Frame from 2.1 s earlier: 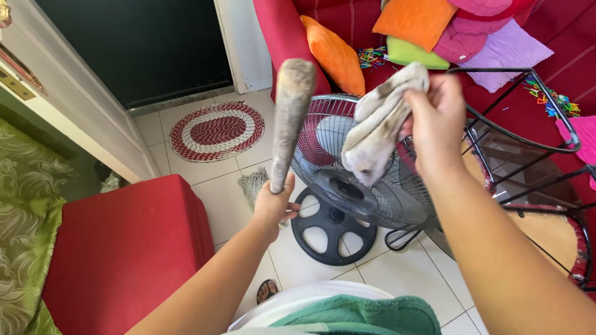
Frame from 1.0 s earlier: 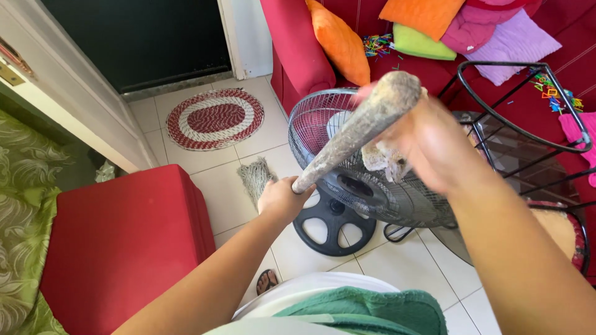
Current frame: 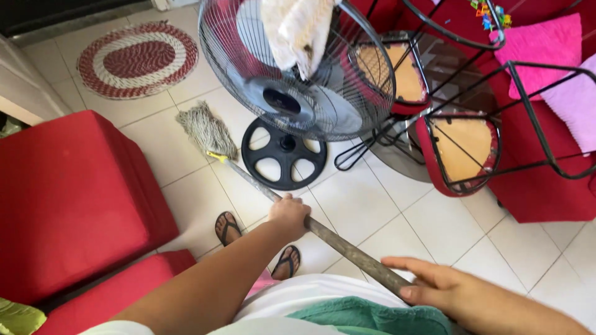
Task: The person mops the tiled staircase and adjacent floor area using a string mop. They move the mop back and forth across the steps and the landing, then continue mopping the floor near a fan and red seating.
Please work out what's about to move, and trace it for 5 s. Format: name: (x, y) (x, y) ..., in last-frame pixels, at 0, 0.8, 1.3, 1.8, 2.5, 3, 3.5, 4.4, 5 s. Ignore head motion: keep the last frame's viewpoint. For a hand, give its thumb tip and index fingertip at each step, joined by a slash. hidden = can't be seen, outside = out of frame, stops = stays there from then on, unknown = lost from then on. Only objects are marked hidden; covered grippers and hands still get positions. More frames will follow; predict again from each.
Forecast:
string mop with wooden handle: (312, 225) (246, 173) (262, 210) (221, 179) (226, 192) (244, 174) (234, 154) (313, 247) (333, 285)
left hand: (306, 227)/(304, 220) (252, 170)/(250, 164) (299, 259)/(292, 253) (224, 189)/(223, 182) (255, 224)/(254, 220) (266, 208)/(273, 206) (244, 157)/(244, 147) (307, 252)/(308, 243) (381, 325)/(371, 314)
right hand: (403, 292)/(381, 266) (254, 193)/(260, 182) (358, 316)/(342, 277) (236, 208)/(239, 184) (281, 268)/(281, 250) (287, 257)/(291, 242) (225, 171)/(241, 164) (374, 302)/(356, 274) outside

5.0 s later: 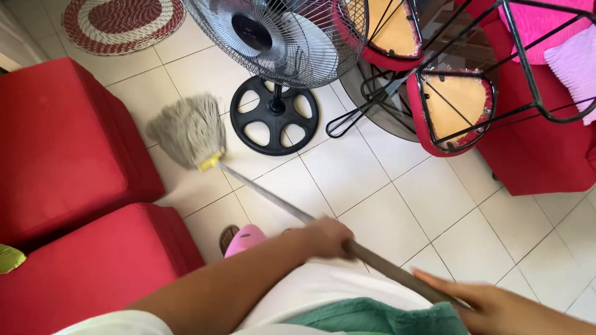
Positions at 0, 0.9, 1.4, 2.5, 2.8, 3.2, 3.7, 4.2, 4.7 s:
string mop with wooden handle: (303, 216) (181, 167) (153, 219) outside outside outside outside (340, 312) outside
left hand: (350, 258)/(342, 249) (245, 196)/(229, 166) (191, 236)/(195, 242) outside unknown
right hand: (426, 296)/(399, 265) (240, 183)/(216, 170) (201, 190)/(148, 193) outside outside outside (290, 302)/(290, 302) (308, 285)/(306, 282) outside

